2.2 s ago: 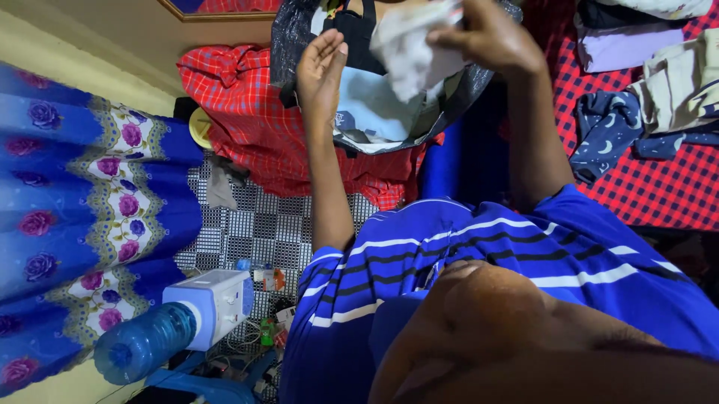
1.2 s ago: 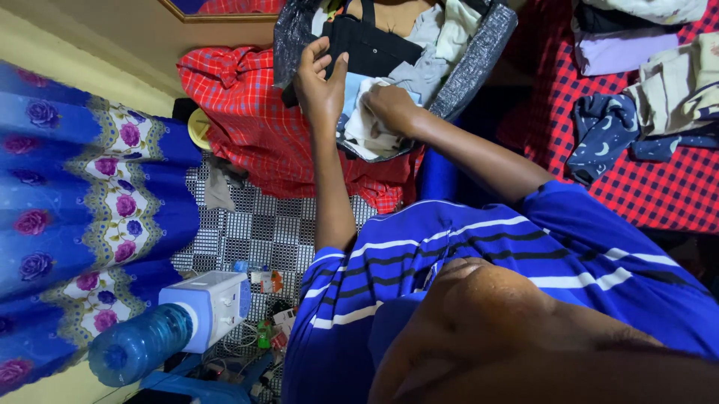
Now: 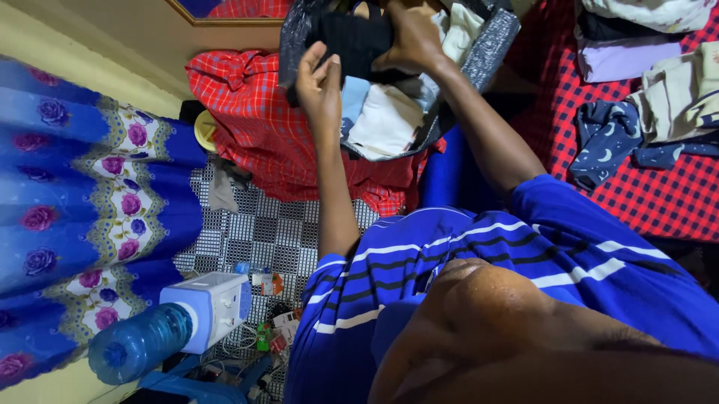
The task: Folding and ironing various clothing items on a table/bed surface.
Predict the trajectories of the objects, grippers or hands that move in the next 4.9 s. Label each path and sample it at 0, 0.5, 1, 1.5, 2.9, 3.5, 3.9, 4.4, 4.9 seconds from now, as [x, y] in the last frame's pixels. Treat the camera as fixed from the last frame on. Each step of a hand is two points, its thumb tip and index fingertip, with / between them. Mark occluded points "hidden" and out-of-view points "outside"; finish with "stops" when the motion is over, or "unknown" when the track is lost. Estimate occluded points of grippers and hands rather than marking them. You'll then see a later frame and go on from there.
black folded garment: [354, 43] [381, 46] [399, 44] [414, 42] [362, 71] [421, 62] [375, 70] [372, 82] [352, 96]
left hand: [338, 58]/[323, 44] [345, 44]/[331, 25] [334, 43]/[327, 42] [354, 27]/[363, 17] [351, 71]/[349, 60] [353, 59]/[339, 39] [310, 92]/[295, 58] [304, 80]/[277, 69] [305, 78]/[294, 70]
right hand: [377, 67]/[389, 21] [404, 17]/[410, 7] [427, 11]/[417, 12] [452, 6]/[443, 6] outside [433, 27]/[428, 26] [390, 35]/[390, 23] [373, 57]/[369, 33] [347, 89]/[364, 40]

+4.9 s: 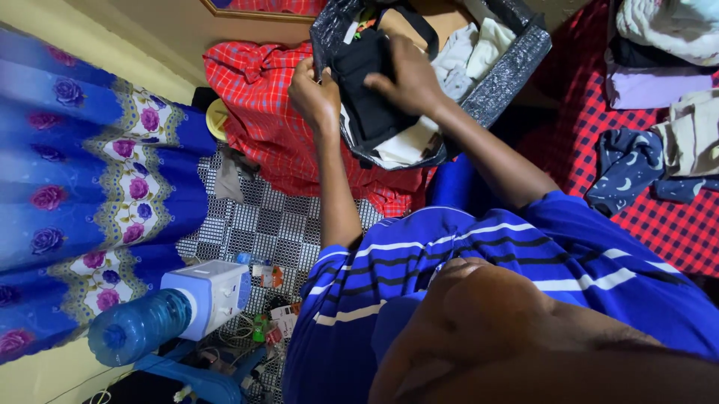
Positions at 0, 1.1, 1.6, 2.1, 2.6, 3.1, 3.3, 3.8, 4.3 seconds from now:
black folded garment: [372, 90] [362, 63] stops
beige folded trousers: [692, 135] [692, 135] [692, 135] [696, 123] [695, 109] [712, 100] [716, 101] [710, 100] [699, 93]
cream garment with navy trim: hidden [709, 156] [709, 156] [709, 156] [709, 156] outside outside outside outside
dark woven plastic bag: [425, 79] [382, 44] stops
left hand: [326, 70]/[316, 61] [538, 86]/[530, 47] [656, 173]/[659, 119] outside [702, 161]/outside outside outside outside outside
right hand: [368, 83]/[388, 36] [562, 102]/[554, 85] [707, 211]/[699, 201] outside outside outside/[704, 149] outside/[691, 142] outside/[700, 124] outside

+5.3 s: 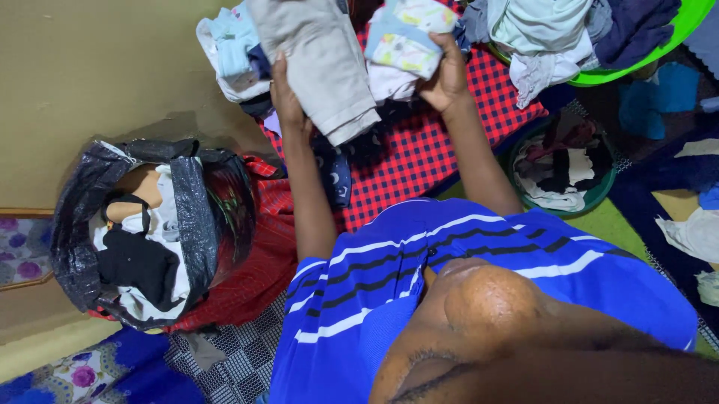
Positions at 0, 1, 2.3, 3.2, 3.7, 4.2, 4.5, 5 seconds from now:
beige folded trousers: [321, 65] [352, 73] [407, 59] [453, 48] [354, 117] [278, 154] [250, 194] [188, 245]
cream garment with navy trim: [259, 61] [310, 53] [309, 47] [387, 20] [414, 32] stops
pastel patterned folded cloth: [407, 40] [380, 62] [380, 62] [380, 62] [380, 62] [380, 62] hidden hidden
left hand: [283, 56]/[297, 48] [332, 55]/[325, 46] [316, 68]/[312, 68] [399, 60]/[401, 23] [341, 126]/[336, 101] [278, 165]/[270, 154] [199, 227]/[175, 216] [170, 271]/[142, 280]
right hand: [434, 33]/[412, 24] [364, 49]/[370, 26] [422, 49]/[414, 36] [488, 23]/[473, 7] [363, 90]/[351, 72] [303, 153]/[291, 146] [271, 179]/[261, 156] [188, 205]/[199, 202]

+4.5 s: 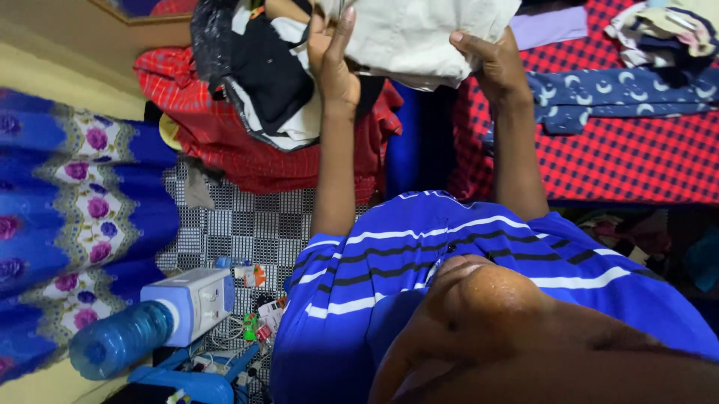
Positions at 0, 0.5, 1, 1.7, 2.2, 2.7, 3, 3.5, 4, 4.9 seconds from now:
beige folded trousers: [418, 34] [310, 34] [310, 23] [330, 10] [332, 9] [333, 3] [329, 10] [325, 11] [323, 13] [331, 12]
dark woven plastic bag: [286, 67] [286, 67] [286, 67] [286, 67] [286, 67] [286, 67] [286, 67] [286, 67] [311, 30] [329, 38]
left hand: [356, 21]/outside [280, 42]/[237, 30] [276, 19]/[239, 19] [302, 1]/outside [314, 19]/outside [325, 3]/outside [323, 15]/outside [352, 26]/outside [351, 21]/outside [350, 24]/outside
right hand: [455, 36]/[462, 5] outside [350, 13]/[352, 5] [351, 31]/[363, 5] [321, 42]/[311, 15] [326, 39]/[319, 12] [338, 28]/[327, 12] outside outside outside

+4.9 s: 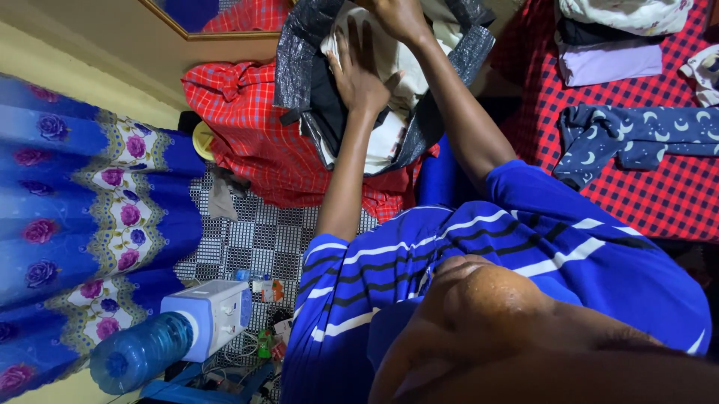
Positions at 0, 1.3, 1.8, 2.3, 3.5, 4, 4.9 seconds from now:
beige folded trousers: [384, 56] [472, 52] [459, 53] [418, 57] [426, 57] [401, 45] [409, 59]
left hand: [404, 71]/[364, 25] outside unknown
right hand: outside/[375, 0] [491, 50]/[494, 37] [483, 35]/[486, 28] [428, 56]/[433, 32] [455, 37]/[448, 18] [417, 22]/[411, 20] [409, 42]/[427, 27]

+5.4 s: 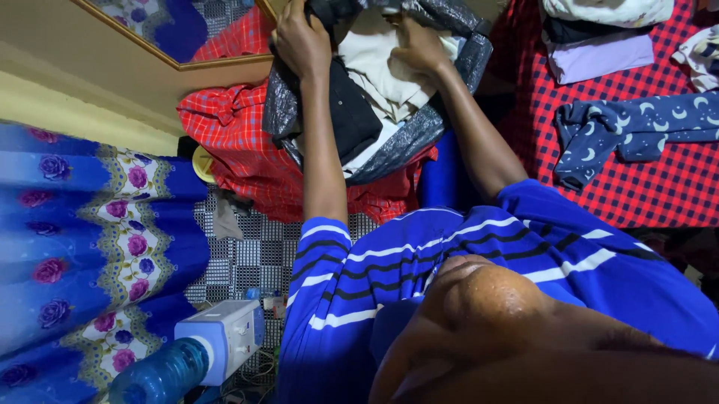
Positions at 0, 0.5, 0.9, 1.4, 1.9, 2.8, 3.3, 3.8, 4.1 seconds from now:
beige folded trousers: [386, 67] [388, 63] [395, 60] [390, 71] [379, 73] [390, 86] [400, 83] [391, 76] [388, 75]
dark woven plastic bag: [375, 88] [373, 85] [375, 84] [372, 90] [371, 96] [386, 112] [382, 111] [371, 102] [371, 102]
left hand: [307, 10]/outside [314, 7]/outside [326, 22]/[318, 24] [392, 68]/[373, 30] [434, 87]/[408, 49] [441, 108]/[412, 54] [392, 78]/[359, 54] [362, 59]/[343, 57] [365, 58]/[346, 55]
right hand: [392, 48]/[394, 20] [358, 56]/[359, 28] [349, 60]/[355, 38] [408, 56]/[408, 36] [436, 114]/[440, 93] [447, 138]/[442, 130] [430, 117]/[435, 114] [407, 109]/[395, 84] [403, 113]/[395, 85]

